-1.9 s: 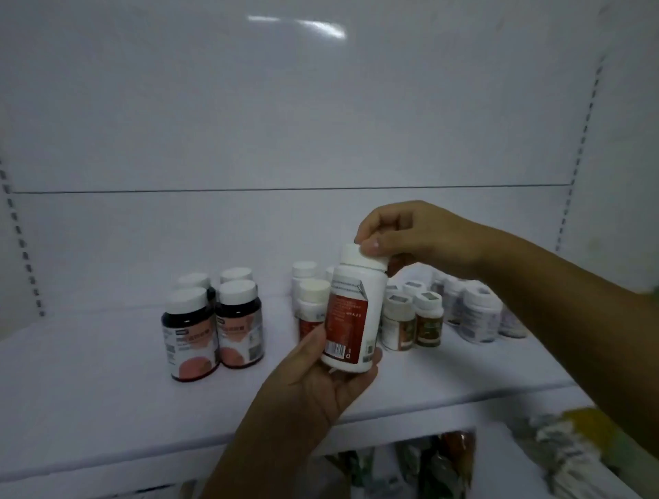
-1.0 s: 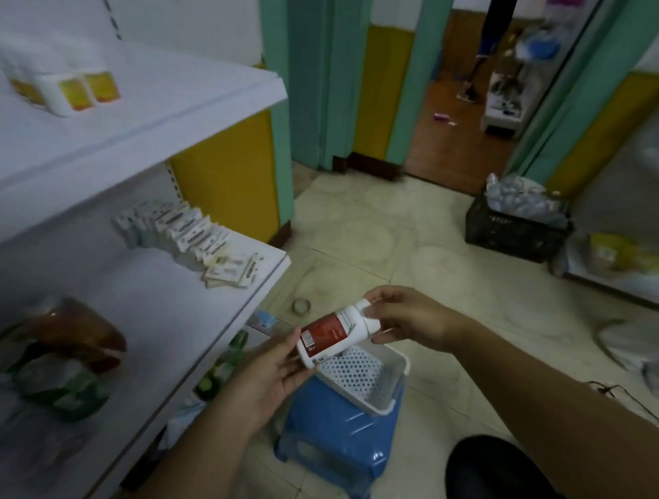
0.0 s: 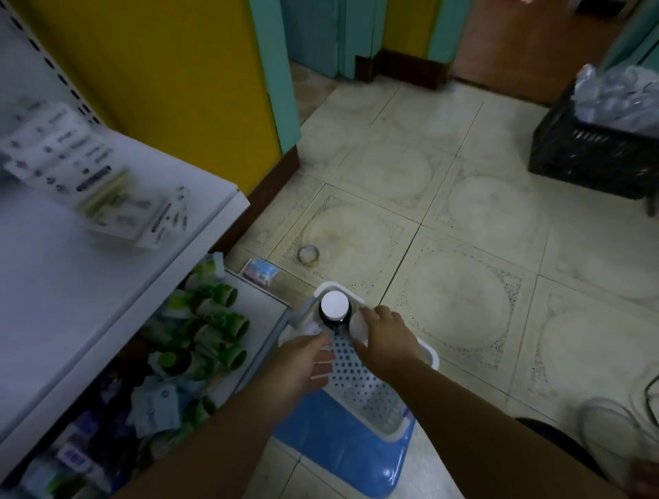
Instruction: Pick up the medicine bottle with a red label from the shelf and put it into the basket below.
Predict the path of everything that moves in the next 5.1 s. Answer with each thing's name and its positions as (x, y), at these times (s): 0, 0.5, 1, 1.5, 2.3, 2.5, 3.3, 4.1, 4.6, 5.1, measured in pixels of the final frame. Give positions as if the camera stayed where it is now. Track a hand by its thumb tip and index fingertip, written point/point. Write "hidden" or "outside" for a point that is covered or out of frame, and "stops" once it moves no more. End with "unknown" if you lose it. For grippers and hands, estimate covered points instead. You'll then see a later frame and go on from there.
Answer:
white bottle with red label: (359, 326) (371, 351) stops
white bottle with red label: hidden hidden hidden hidden hidden hidden hidden (451, 367) (383, 340) (390, 372)
left hand: (332, 333)/(336, 344) (201, 185)/(201, 109) unknown
right hand: (352, 334)/(361, 304) (329, 326)/(306, 232) unknown

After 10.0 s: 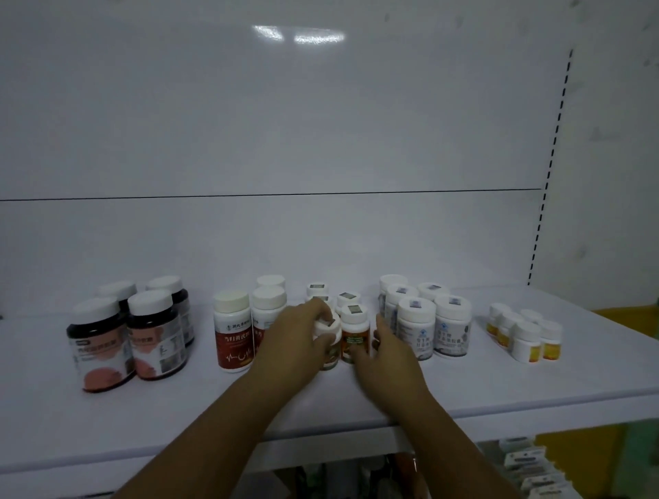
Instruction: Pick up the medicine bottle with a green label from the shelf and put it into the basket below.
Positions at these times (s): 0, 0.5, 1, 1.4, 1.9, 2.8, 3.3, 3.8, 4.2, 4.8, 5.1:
white bottle with green and orange label: (327, 339) (323, 342) (304, 337) (315, 336) (322, 324) (323, 338) (321, 337) (319, 335) stops
white bottle with green and orange label: (348, 301) (348, 301) (348, 301) (348, 301) (348, 301) (348, 301) (347, 288) (291, 301) (274, 312) (284, 318) (293, 310)
left hand: (334, 328)/(334, 314) (312, 296)/(318, 283) (290, 300)/(294, 289) (302, 325)/(298, 290) (310, 335)/(300, 306) (341, 358)/(323, 322) (333, 336)/(307, 305) (287, 316)/(300, 299) (253, 319)/(297, 318) (259, 316)/(307, 316) (275, 314)/(313, 316)
right hand: (352, 338)/(368, 312) (345, 337)/(310, 351) (329, 349)/(294, 348) (337, 353)/(302, 350) (343, 346)/(332, 325) (346, 289)/(346, 273) (341, 276)/(351, 266) (299, 264)/(292, 262) (299, 284)/(273, 268) (285, 288)/(283, 272) (304, 284)/(294, 267)

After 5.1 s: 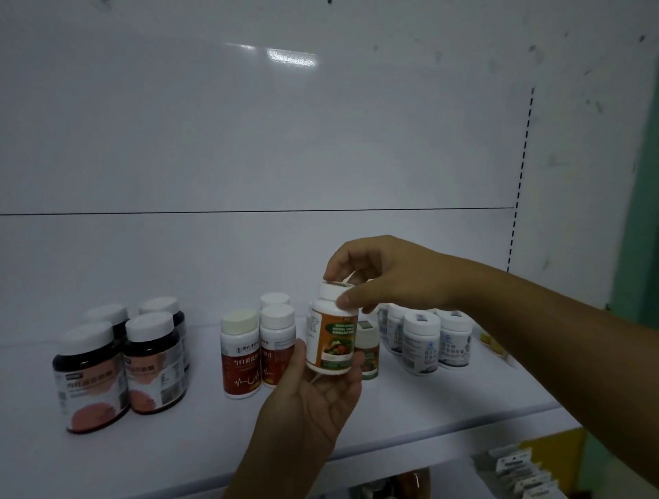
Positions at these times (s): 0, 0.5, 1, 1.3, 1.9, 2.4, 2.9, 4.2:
white bottle with green and orange label: (333, 328) (365, 295) (347, 317) (348, 316) (352, 317) stops
white bottle with green and orange label: (324, 321) (324, 321) (324, 321) (324, 321) (323, 328) (304, 301) (524, 430) outside
left hand: (299, 333)/(338, 334) (340, 355)/(345, 351) (333, 351)/(336, 347) (330, 353)/(335, 350) (332, 354)/(333, 348) (281, 326)/(310, 318) (495, 477)/(533, 483) outside
right hand: (336, 302)/(324, 284) (357, 284)/(359, 276) (336, 295)/(334, 299) (339, 305)/(343, 302) (311, 318)/(327, 313) (314, 259)/(303, 260) (555, 407)/(508, 382) outside

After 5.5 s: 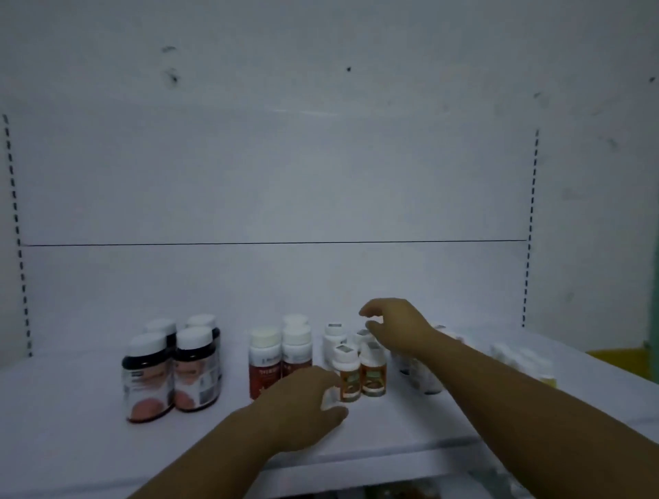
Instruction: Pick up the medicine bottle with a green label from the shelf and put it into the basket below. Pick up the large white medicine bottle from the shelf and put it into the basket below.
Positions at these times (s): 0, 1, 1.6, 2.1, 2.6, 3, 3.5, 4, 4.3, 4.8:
white bottle with green and orange label: (336, 339) (467, 344) outside outside outside outside hidden hidden hidden hidden
large white bottle with gray and blue print: (455, 364) (455, 364) (455, 364) (455, 364) (455, 364) (455, 364) (455, 364) (455, 364) (456, 365) (470, 369)
left hand: (353, 406)/(351, 376) (442, 362)/(489, 385) outside outside outside outside outside (452, 416)/(440, 380) (449, 414)/(446, 388) (448, 387)/(445, 375)
right hand: (367, 320)/(359, 311) (484, 318)/(463, 297) outside outside outside outside outside (465, 363)/(475, 336) (456, 360)/(458, 338) (491, 359)/(493, 366)

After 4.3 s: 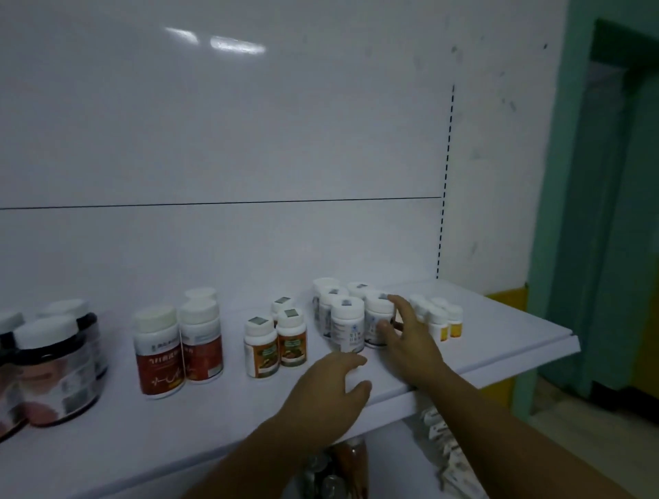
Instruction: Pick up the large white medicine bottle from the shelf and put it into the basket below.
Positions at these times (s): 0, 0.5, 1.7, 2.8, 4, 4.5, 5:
large white bottle with gray and blue print: (379, 322) (392, 325) (354, 325) (379, 324) (390, 318) (404, 313) (404, 313)
large white bottle with gray and blue print: (348, 325) (348, 325) (348, 325) (348, 325) (346, 325) (345, 328) (359, 338)
left hand: (371, 374)/(369, 347) (369, 347)/(367, 335) (346, 337)/(348, 324) (386, 359)/(361, 326) (375, 304)/(364, 279) (366, 311)/(358, 303) (394, 301)/(375, 287)
right hand: (379, 317)/(381, 296) (411, 313)/(413, 319) (383, 303)/(369, 290) (378, 333)/(380, 305) (385, 324)/(385, 309) (411, 311)/(412, 298) (405, 331)/(375, 323)

